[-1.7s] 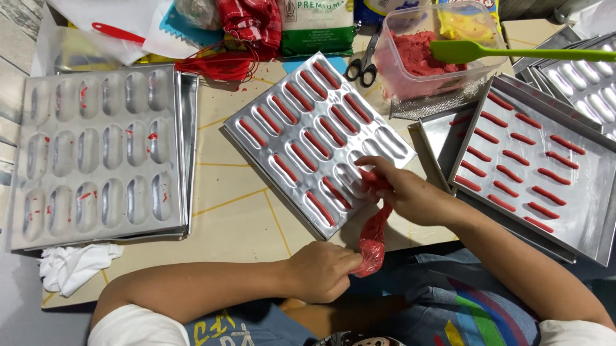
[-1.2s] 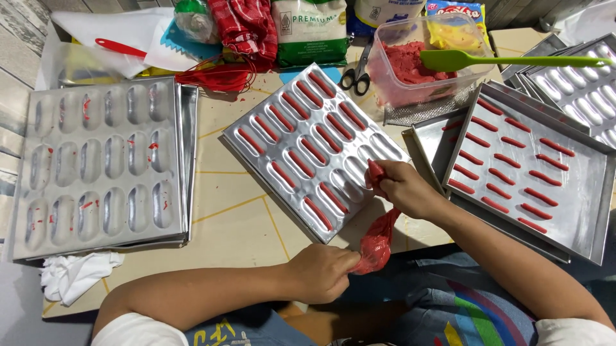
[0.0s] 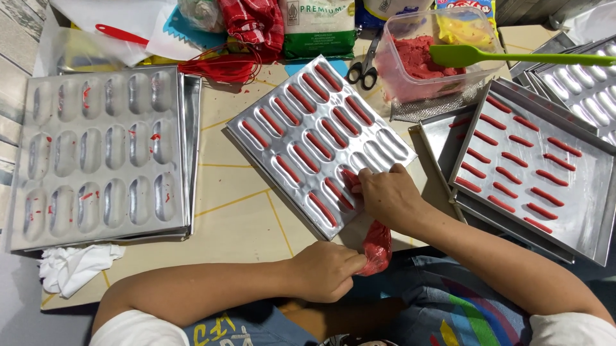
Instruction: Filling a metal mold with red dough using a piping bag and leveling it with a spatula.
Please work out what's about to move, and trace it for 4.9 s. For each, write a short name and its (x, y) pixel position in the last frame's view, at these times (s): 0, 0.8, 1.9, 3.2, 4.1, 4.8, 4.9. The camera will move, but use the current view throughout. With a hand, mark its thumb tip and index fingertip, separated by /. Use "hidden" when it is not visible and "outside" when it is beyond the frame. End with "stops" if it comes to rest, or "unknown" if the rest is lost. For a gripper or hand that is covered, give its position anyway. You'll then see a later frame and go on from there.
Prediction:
piping bag of red dough: (377, 240) (380, 242) (385, 246) (380, 223) (379, 218) (386, 223) (387, 228)
right hand: (362, 189)/(367, 187) (367, 195)/(377, 196) (383, 206)/(389, 205) (388, 181)/(377, 165) (389, 177)/(386, 159) (398, 164)/(387, 163) (395, 167)/(381, 170)

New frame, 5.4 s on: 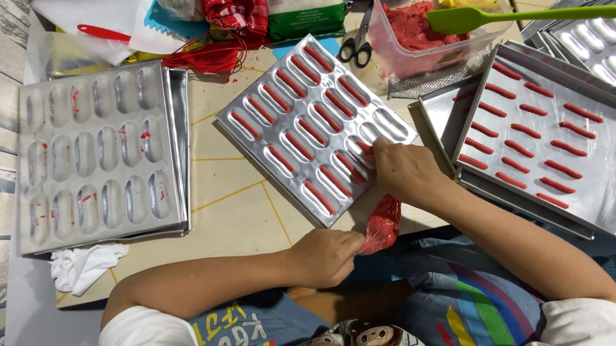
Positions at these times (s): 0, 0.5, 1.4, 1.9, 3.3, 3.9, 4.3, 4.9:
piping bag of red dough: (384, 219) (383, 222) (384, 222) (387, 224) (392, 227) (393, 227) (387, 207) (370, 209)
left hand: (348, 256)/(354, 250) (348, 257)/(356, 249) (348, 257)/(356, 250) (348, 257)/(354, 252) (347, 257)/(357, 249) (346, 258)/(357, 248) (346, 258)/(358, 248) (350, 265)/(351, 262)
right hand: (369, 156)/(383, 163) (362, 159)/(382, 163) (375, 163)/(387, 167) (382, 168)/(390, 170) (399, 179)/(410, 184) (387, 177)/(404, 189) (406, 130)/(400, 152) (382, 180)/(359, 129)

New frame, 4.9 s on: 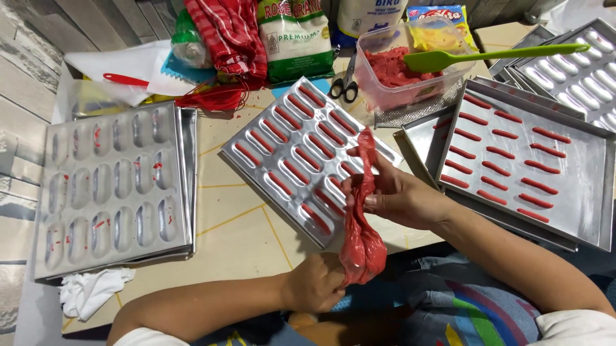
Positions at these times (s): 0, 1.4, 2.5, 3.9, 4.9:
piping bag of red dough: (361, 231) (373, 219) (383, 219) (402, 228) (397, 231)
left hand: (344, 287)/(345, 283) (344, 276)/(347, 274) (346, 277)/(357, 271) (377, 269)/(385, 260) (370, 258)/(380, 247)
right hand: (369, 202)/(347, 157) (390, 187)/(366, 158) (404, 181)/(401, 186) (389, 178)/(376, 154) (387, 178)/(387, 177)

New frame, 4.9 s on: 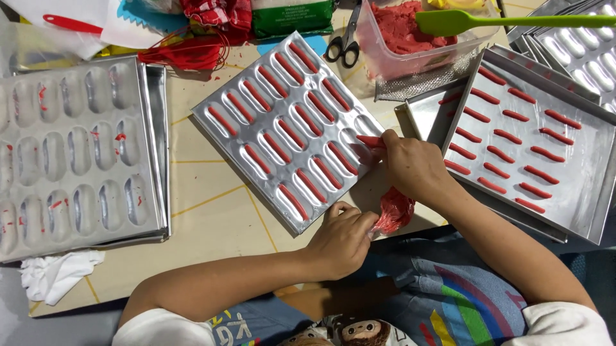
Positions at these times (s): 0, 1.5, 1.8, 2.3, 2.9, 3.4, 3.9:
right hand: (387, 147)/(387, 145) (372, 150)/(381, 160) (371, 154)/(382, 163) (376, 156)/(386, 166) (380, 160)/(391, 170) (381, 163)/(392, 171) (390, 166)/(398, 173)

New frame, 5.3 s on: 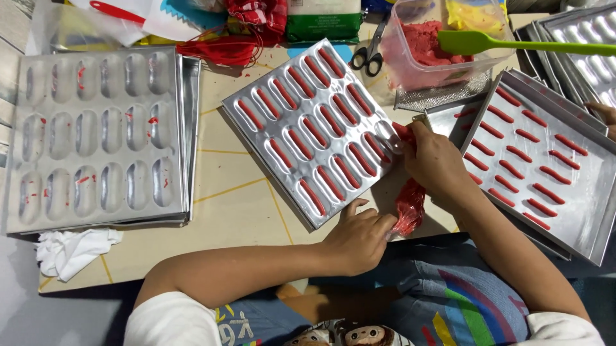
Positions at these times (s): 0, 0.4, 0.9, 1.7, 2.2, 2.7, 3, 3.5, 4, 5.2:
piping bag of red dough: (411, 199) (411, 201) (413, 200) (409, 205) (410, 204) (412, 205) (413, 206) (414, 206) (417, 207) (419, 210)
right hand: (411, 145)/(406, 137) (412, 146)/(404, 137) (415, 144)/(408, 136) (401, 138)/(402, 146) (397, 137)/(402, 146) (408, 147)/(409, 152) (412, 152)/(410, 153) (420, 161)/(410, 158) (423, 168)/(414, 161) (422, 174)/(422, 171)

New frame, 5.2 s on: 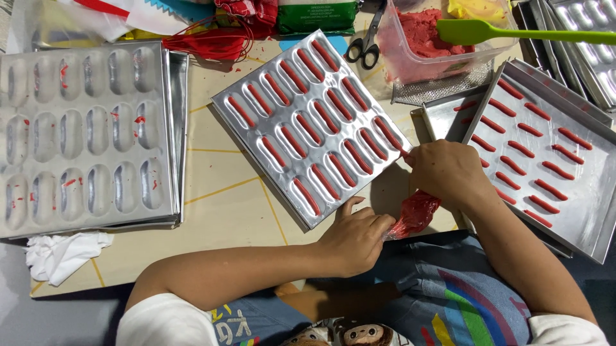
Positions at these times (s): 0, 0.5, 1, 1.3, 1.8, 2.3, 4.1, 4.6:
piping bag of red dough: (418, 209) (422, 191) (435, 192) (401, 173) (417, 109) (433, 23) (421, 21) (421, 21)
green silicone spatula: (521, 34) (521, 34) (521, 34) (521, 34) (521, 34) (521, 34) (527, 28) (505, 23)
left hand: (379, 236)/(389, 226) (382, 235)/(390, 226) (404, 231)/(412, 176) (386, 201)/(393, 179) (422, 177)/(406, 118) (244, 181)/(231, 156) unknown
right hand: (421, 173)/(420, 169) (449, 124)/(441, 152) (476, 136)/(449, 158) (429, 140)/(412, 144) (402, 80)/(403, 61) outside (490, 64)/(494, 48) (500, 43)/(505, 26)

